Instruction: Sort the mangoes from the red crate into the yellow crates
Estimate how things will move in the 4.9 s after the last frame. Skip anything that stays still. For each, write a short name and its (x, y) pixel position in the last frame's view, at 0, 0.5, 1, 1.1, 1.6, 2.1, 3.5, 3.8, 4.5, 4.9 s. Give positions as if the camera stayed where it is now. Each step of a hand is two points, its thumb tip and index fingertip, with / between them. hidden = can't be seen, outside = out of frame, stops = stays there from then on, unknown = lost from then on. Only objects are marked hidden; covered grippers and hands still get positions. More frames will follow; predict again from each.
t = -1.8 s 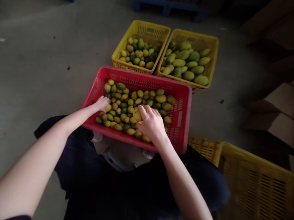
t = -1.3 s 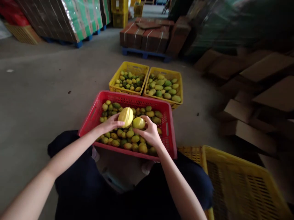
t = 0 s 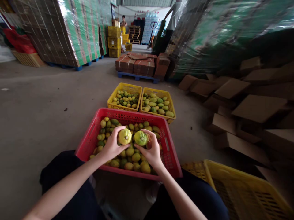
large wrinkled yellow mango: (124, 136) (127, 139) (126, 139) (126, 139) (123, 134) (114, 138) (108, 190) (114, 193) (144, 134) (139, 136)
yellow mango with green streak: (141, 138) (141, 139) (143, 138) (144, 138) (143, 138) (141, 160) (122, 180) (125, 160) (129, 133) (126, 133)
left hand: (129, 144)/(124, 129) (129, 144)/(128, 131) (129, 144)/(128, 131) (130, 145)/(128, 131) (120, 129)/(126, 129) (110, 128)/(119, 130) (104, 175)/(118, 173) (115, 167)/(119, 167) (129, 130)/(129, 127) (128, 140)/(127, 128)
right hand: (136, 143)/(143, 132) (137, 143)/(144, 133) (138, 142)/(147, 133) (139, 142)/(148, 133) (143, 136)/(143, 134) (138, 151)/(137, 151) (93, 216)/(113, 178) outside/(119, 174) (149, 132)/(145, 130) (134, 141)/(140, 130)

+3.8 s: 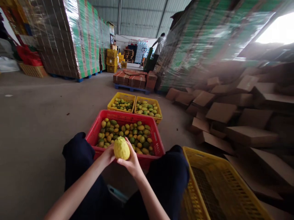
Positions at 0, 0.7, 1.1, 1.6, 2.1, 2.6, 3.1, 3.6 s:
large wrinkled yellow mango: (121, 149) (138, 128) (134, 131) (135, 132) (136, 133) (136, 133) (136, 135) (139, 136)
yellow mango with green streak: (126, 137) (128, 123) (126, 123) (128, 124) (129, 123) (129, 123) (129, 123) (124, 127)
left hand: (120, 142)/(122, 143) (128, 121)/(128, 120) (128, 127)/(127, 119) (129, 128)/(130, 120) (128, 127)/(129, 121) (127, 127)/(129, 122) (129, 124)/(128, 120) (123, 122)/(127, 125)
right hand: (118, 162)/(124, 141) (142, 121)/(139, 121) (132, 129)/(136, 122) (133, 129)/(137, 122) (133, 128)/(137, 121) (134, 129)/(138, 121) (135, 130)/(139, 126) (143, 124)/(137, 126)

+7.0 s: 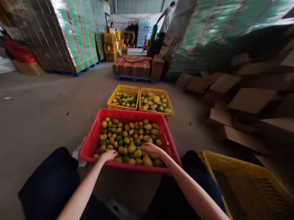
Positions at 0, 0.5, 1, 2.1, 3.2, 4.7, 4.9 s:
large dark green mango: hidden hidden hidden (158, 135) (146, 136) stops
small yellow mango: hidden hidden hidden hidden (124, 129) (133, 137) (133, 137)
left hand: (116, 154)/(117, 156) (111, 132)/(112, 128) (119, 127)/(119, 125) (112, 146)/(114, 140) (123, 125)/(127, 131) (133, 142)/(135, 133) (132, 141)/(135, 134)
right hand: (140, 148)/(141, 150) (139, 154)/(137, 149) (142, 151)/(141, 147) (159, 126)/(156, 128) (148, 129)/(145, 132) (146, 141)/(146, 132) (146, 141)/(145, 133)

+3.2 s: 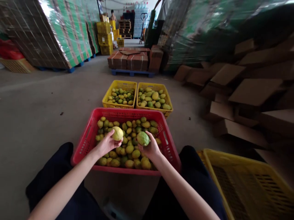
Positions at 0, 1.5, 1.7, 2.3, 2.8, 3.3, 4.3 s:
large dark green mango: (143, 139) (141, 142) (141, 142) (140, 144) (141, 137) (139, 140) (142, 140)
small yellow mango: (117, 133) (128, 142) (128, 142) (127, 142) (128, 138) (125, 140) (117, 137)
left hand: (116, 130)/(122, 135) (128, 147)/(129, 138) (127, 146)/(130, 138) (126, 131)/(131, 142) (130, 138)/(128, 134) (127, 149)/(125, 135) (116, 129)/(121, 131)
right hand: (145, 131)/(142, 135) (142, 145)/(142, 137) (143, 146)/(141, 138) (139, 135)/(136, 141) (138, 139)/(143, 134) (134, 146)/(140, 135) (146, 132)/(141, 134)

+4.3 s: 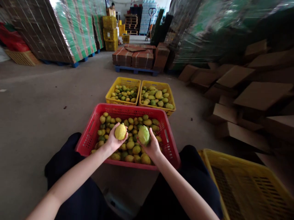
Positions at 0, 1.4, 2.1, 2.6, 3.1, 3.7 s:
left hand: (120, 124)/(124, 126) (122, 122)/(127, 124) (120, 124)/(124, 125) (121, 123)/(128, 126) (125, 133)/(121, 122) (127, 134)/(124, 123)
right hand: (149, 128)/(143, 130) (145, 128)/(142, 130) (151, 128)/(146, 129) (143, 130)/(139, 130) (136, 134)/(145, 127) (135, 136)/(142, 127)

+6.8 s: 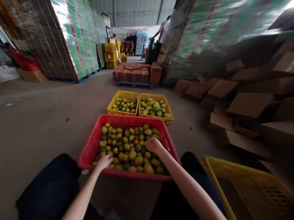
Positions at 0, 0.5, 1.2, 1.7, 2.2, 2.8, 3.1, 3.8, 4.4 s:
olive green mango: hidden hidden (121, 143) (148, 146) (149, 146) (144, 144) (139, 140) (136, 142) (134, 148)
light green mango: hidden hidden hidden hidden hidden (119, 142) (120, 133) (122, 137) (127, 137)
left hand: (112, 158)/(112, 160) (110, 157)/(109, 153) (122, 146)/(122, 141) (109, 151)/(108, 150) (118, 154)/(116, 148) (120, 139)/(119, 141) (117, 126)/(124, 132) (119, 129)/(129, 135) (126, 136)/(125, 133)
right hand: (149, 138)/(148, 138) (143, 138)/(141, 137) (138, 138)/(136, 139) (146, 138)/(145, 137) (150, 139)/(147, 138) (144, 138)/(142, 136) (143, 142)/(141, 136) (137, 137)/(134, 139) (137, 138)/(131, 147)

